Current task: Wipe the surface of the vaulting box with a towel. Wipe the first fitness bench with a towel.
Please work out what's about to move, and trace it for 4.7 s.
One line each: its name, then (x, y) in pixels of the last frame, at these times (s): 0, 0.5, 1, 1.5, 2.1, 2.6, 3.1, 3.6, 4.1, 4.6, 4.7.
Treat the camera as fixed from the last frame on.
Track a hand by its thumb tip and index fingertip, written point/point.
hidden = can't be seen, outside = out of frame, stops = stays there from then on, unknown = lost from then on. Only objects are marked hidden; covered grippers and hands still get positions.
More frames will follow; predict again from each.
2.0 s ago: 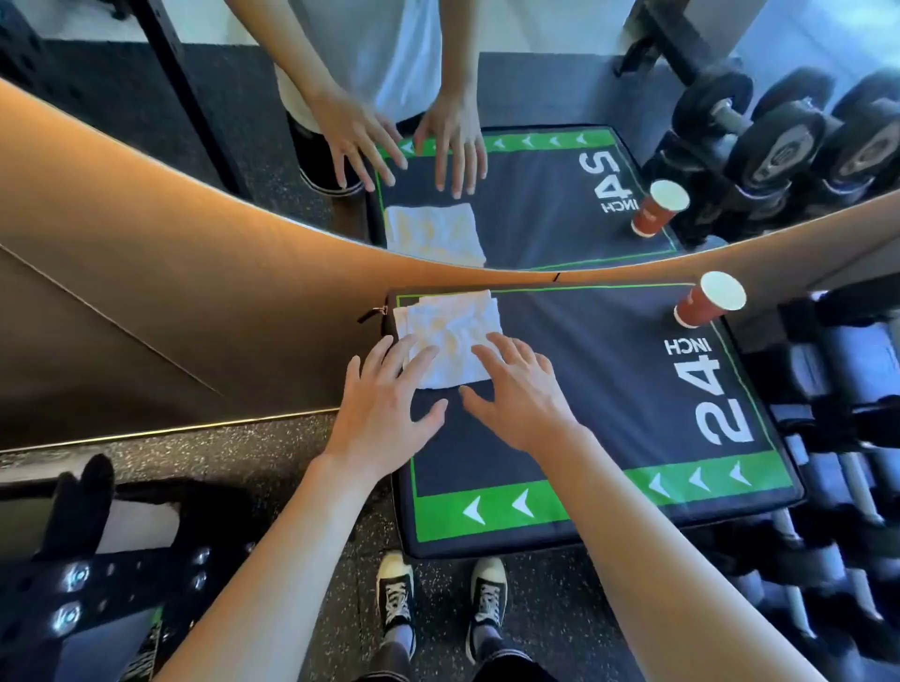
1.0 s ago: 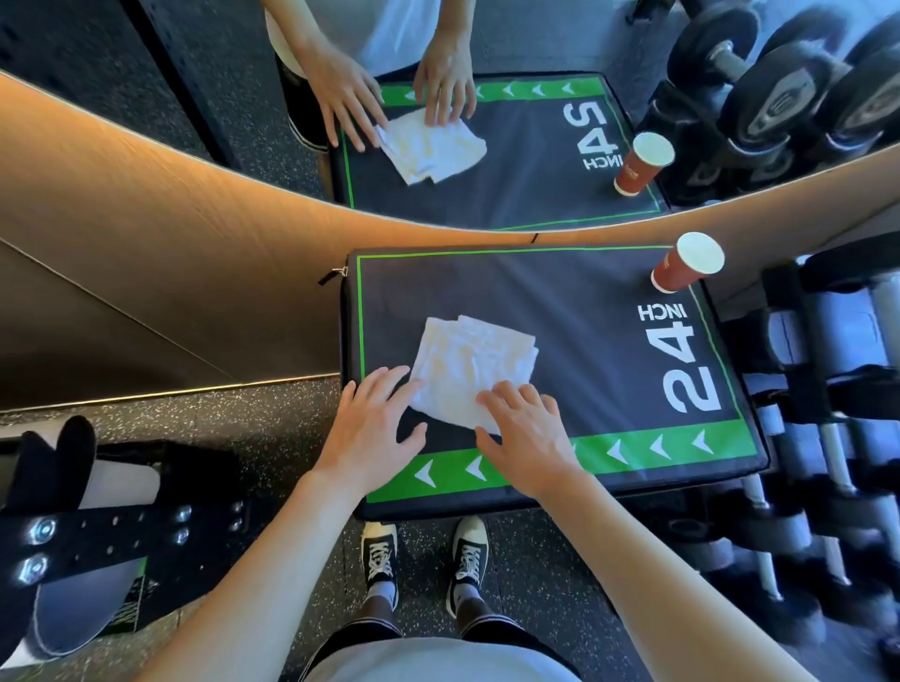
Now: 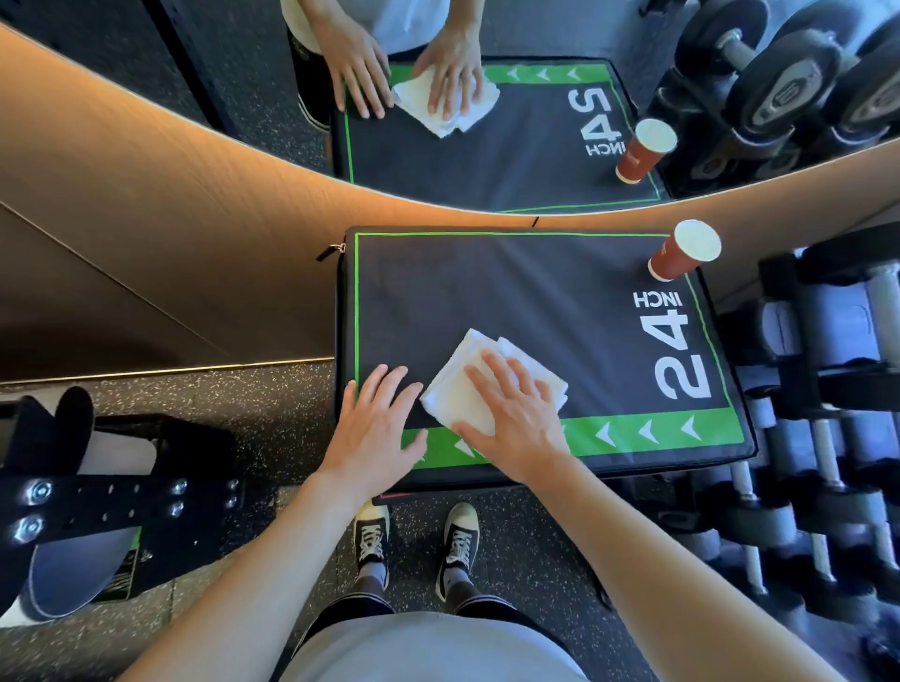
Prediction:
white towel: (492, 385) (500, 412) (503, 425) (494, 409) (492, 408) (504, 410) (501, 415) (530, 407) (587, 457) (673, 674) outside
left hand: (423, 431)/(417, 385) (423, 431)/(422, 386) (420, 430)/(422, 385) (418, 433)/(421, 384) (419, 429)/(424, 385) (437, 425)/(441, 387) (437, 438)/(439, 402) (453, 424)/(455, 393) (509, 423)/(521, 397) (601, 573)/(619, 546) (623, 621)/(645, 595)
right hand: (458, 423)/(474, 368) (471, 449)/(466, 379) (480, 427)/(491, 405) (474, 419)/(492, 384) (472, 396)/(493, 386) (490, 403)/(510, 395) (484, 416)/(501, 393) (516, 387)/(540, 398) (577, 431)/(605, 459) (670, 631)/(679, 661) outside

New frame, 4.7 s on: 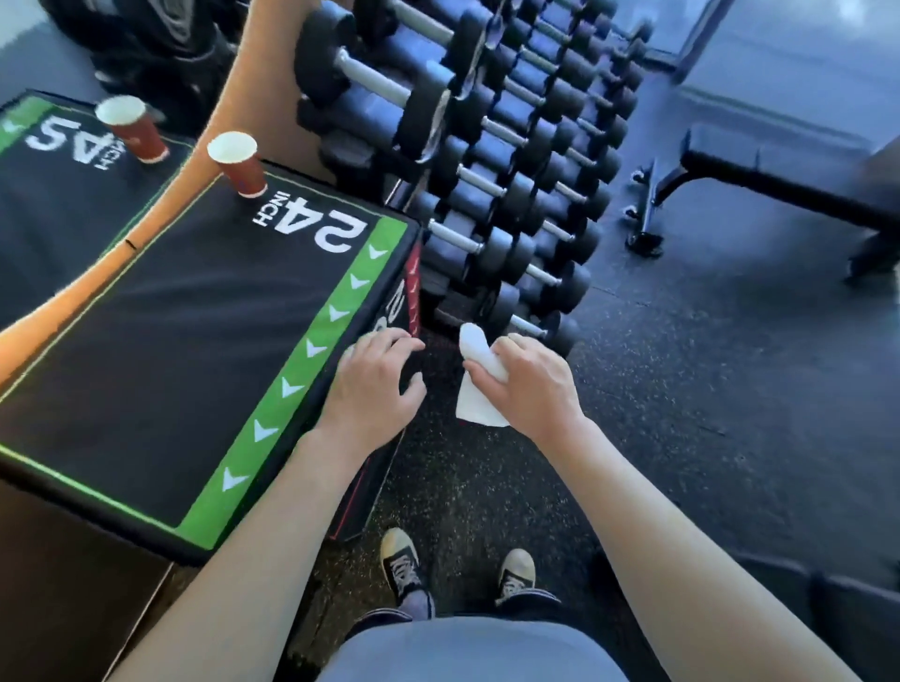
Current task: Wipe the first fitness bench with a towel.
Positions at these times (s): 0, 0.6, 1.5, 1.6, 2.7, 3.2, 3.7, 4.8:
white towel: (482, 375) (752, 490) outside outside outside outside outside (777, 586)
left hand: (415, 377)/(416, 351) (692, 463)/(690, 432) (854, 524)/(858, 479) (866, 535)/(878, 491) outside outside outside (719, 587)/(713, 559)
right hand: (473, 359)/(504, 368) (759, 475)/(765, 483) outside outside outside outside outside (777, 580)/(783, 577)

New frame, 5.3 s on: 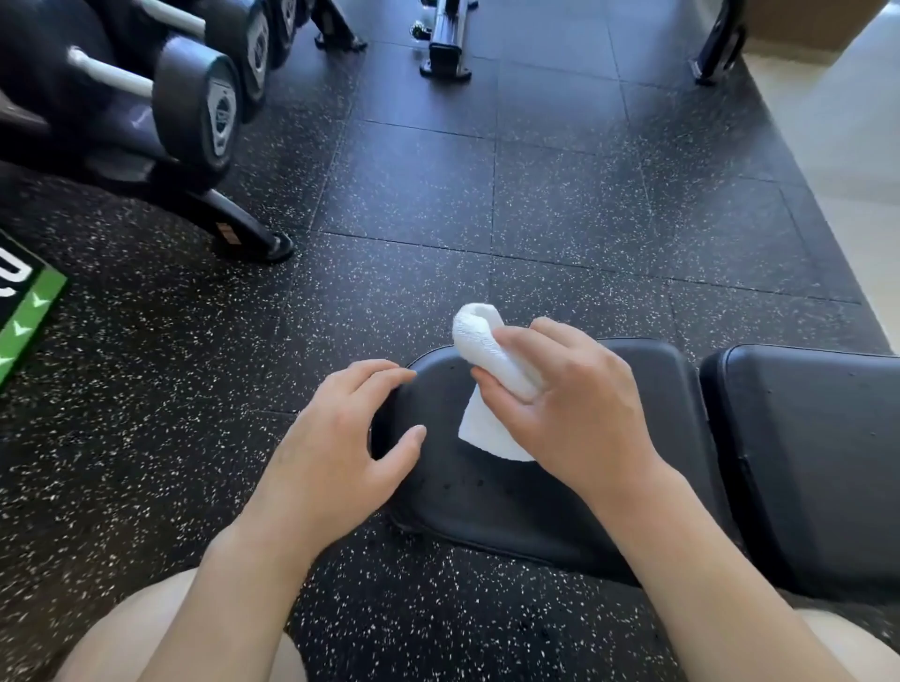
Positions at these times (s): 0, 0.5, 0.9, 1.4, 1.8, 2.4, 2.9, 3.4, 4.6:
white towel: (496, 382) (424, 405) (414, 433) (402, 470) (417, 352) (512, 363) (519, 356) (502, 360) (510, 423)
left hand: (421, 427)/(415, 372) (413, 478)/(396, 372) (392, 497)/(389, 378) (376, 475)/(372, 385) (383, 475)/(384, 381) (434, 423)/(429, 356) (410, 416)/(419, 362) (409, 410)/(423, 357) (416, 417)/(427, 369)
right hand: (481, 366)/(496, 345) (411, 392)/(444, 393) (406, 417)/(433, 427) (397, 448)/(425, 467) (406, 333)/(438, 337) (510, 343)/(537, 358) (518, 323)/(541, 326) (494, 336)/(520, 346) (497, 405)/(519, 406)

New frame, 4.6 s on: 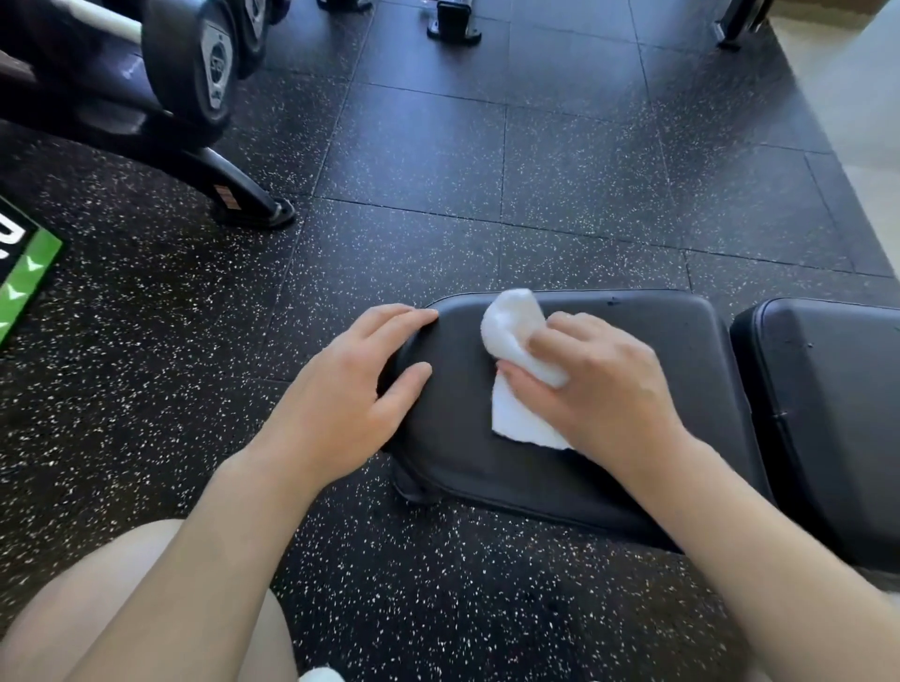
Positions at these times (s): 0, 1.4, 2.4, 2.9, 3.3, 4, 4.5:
white towel: (525, 373) (465, 388) (582, 384) (600, 351) (576, 385) (640, 300) (598, 311)
left hand: (422, 364)/(434, 314) (425, 335)/(438, 300) (525, 358)/(534, 324) (542, 361)/(552, 327) (532, 360)/(541, 328) (466, 357)/(482, 327) (434, 350)/(460, 326)
right hand: (510, 353)/(535, 354) (464, 368)/(479, 365) (570, 370)/(601, 372) (592, 333)/(620, 334) (563, 365)/(579, 350) (644, 258)/(667, 274) (601, 286)/(615, 274)

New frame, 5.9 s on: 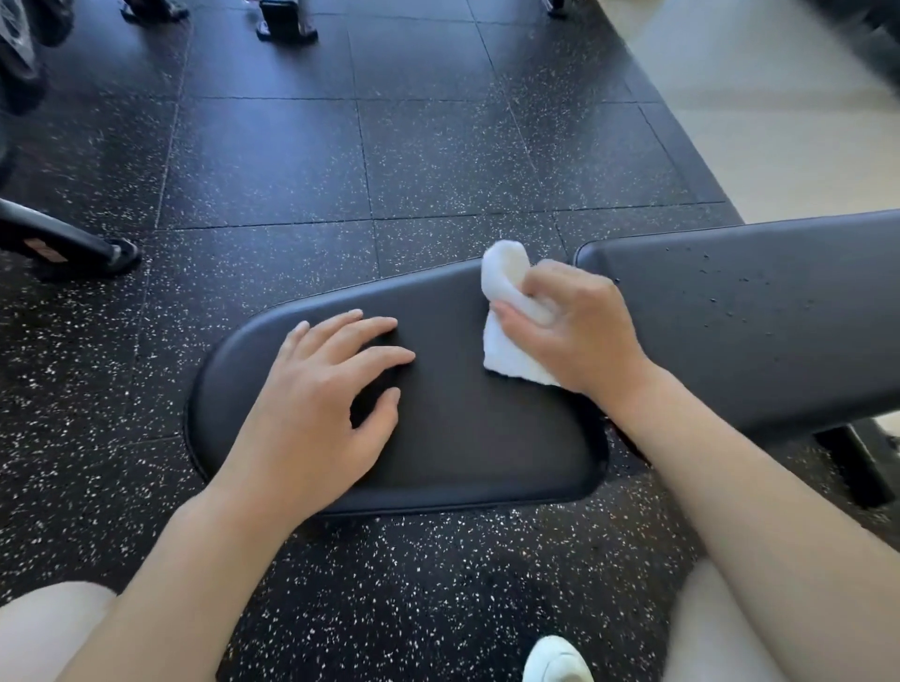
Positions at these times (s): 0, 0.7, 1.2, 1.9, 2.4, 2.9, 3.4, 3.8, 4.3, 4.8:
white towel: (516, 315) (508, 336) (517, 388) (421, 377) (371, 329) (393, 310) (452, 307) (349, 407) (475, 266) (437, 268)
left hand: (390, 392)/(407, 362) (417, 376)/(437, 351) (411, 376)/(432, 354) (318, 371)/(338, 344) (263, 367)/(281, 340) (252, 342)/(267, 325) (259, 350)/(269, 323) (250, 337)/(259, 319) (306, 350)/(311, 317) (341, 347)/(335, 308)
right hand: (502, 301)/(537, 314) (495, 318)/(512, 321) (502, 375)/(541, 391) (407, 354)/(442, 367) (355, 307)/(368, 300) (381, 294)/(399, 297) (434, 287)/(467, 294) (331, 391)/(368, 399) (466, 252)/(502, 260) (428, 250)/(459, 253)

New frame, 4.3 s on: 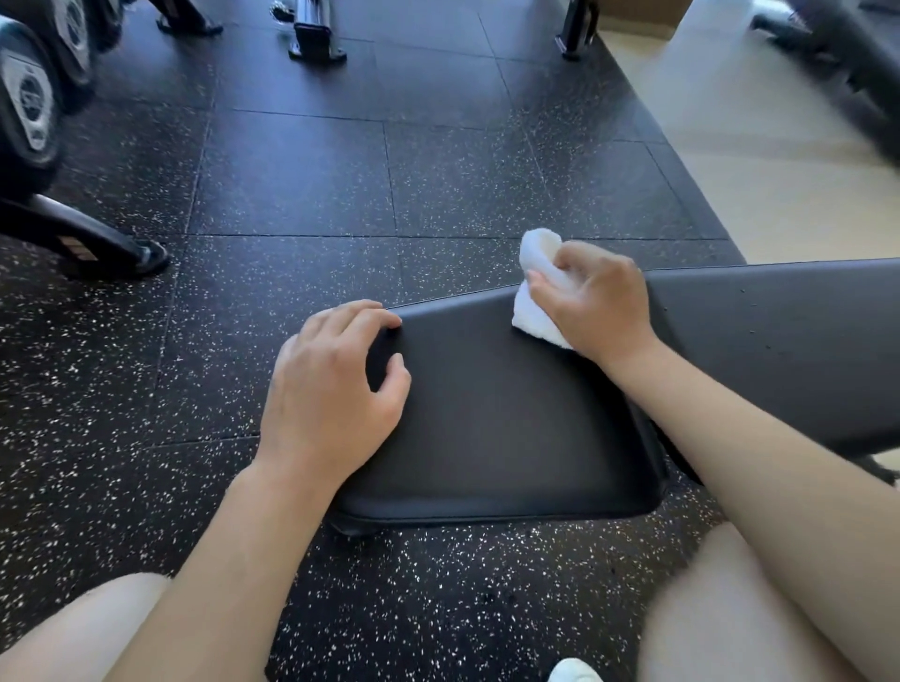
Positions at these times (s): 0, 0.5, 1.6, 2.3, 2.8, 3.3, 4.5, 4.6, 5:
white towel: (544, 290) (508, 289) (438, 304) (461, 303) (441, 289) (471, 292) (493, 286) (457, 296) (486, 286)
left hand: (393, 360)/(393, 329) (423, 359)/(413, 322) (409, 341)/(379, 310) (429, 348)/(388, 315) (429, 351)/(387, 317) (431, 353)/(390, 312) (427, 351)/(377, 318) (427, 351)/(379, 317) (424, 403)/(394, 349)
right hand: (534, 276)/(573, 286) (500, 272)/(531, 277) (429, 280)/(452, 302) (442, 273)/(470, 291) (414, 283)/(457, 272) (451, 283)/(492, 275) (476, 276)/(518, 271) (438, 282)/(480, 281) (464, 262)/(512, 266)

